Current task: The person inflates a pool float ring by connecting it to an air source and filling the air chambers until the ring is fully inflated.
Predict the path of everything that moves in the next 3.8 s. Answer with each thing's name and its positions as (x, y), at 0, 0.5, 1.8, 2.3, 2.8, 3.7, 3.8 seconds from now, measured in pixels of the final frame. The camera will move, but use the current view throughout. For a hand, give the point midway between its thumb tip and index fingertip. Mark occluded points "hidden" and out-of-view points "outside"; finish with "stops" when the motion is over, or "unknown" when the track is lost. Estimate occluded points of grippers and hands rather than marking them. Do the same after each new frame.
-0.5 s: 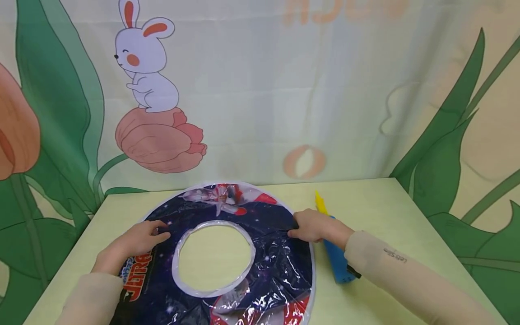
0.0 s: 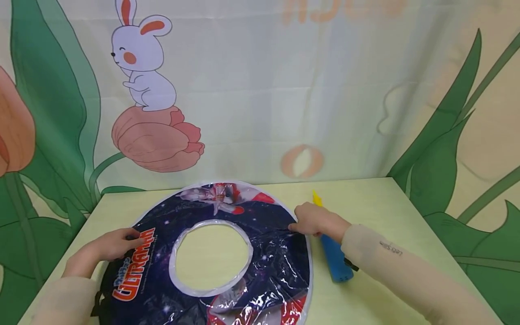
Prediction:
inflatable swim ring, navy print with white back: (262, 261) (262, 261) (261, 262) (260, 262) (261, 262) (263, 247) (263, 247)
left hand: (150, 231) (132, 236) unknown

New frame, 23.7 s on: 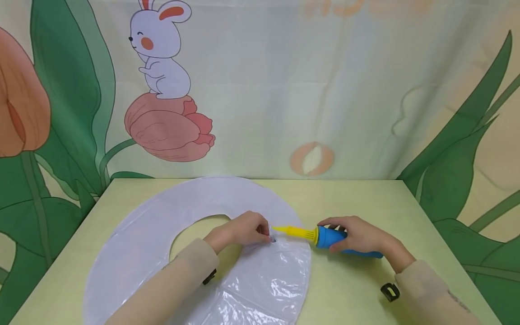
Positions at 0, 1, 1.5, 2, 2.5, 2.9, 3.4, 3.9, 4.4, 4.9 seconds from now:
inflatable swim ring, navy print with white back: (246, 265) (245, 266) (244, 266) (244, 266) (241, 266) (240, 267) (238, 267) (238, 266) (231, 266) (229, 266)
blue hand pump with yellow nozzle: (334, 239) (337, 240) (341, 237) (343, 231) (339, 233) (339, 237) (334, 239) (339, 238) (330, 242) (326, 240)
right hand: (310, 229) (310, 230) (312, 227) (312, 223) (311, 224) (312, 225) (308, 226) (307, 224) (300, 225) (300, 226)

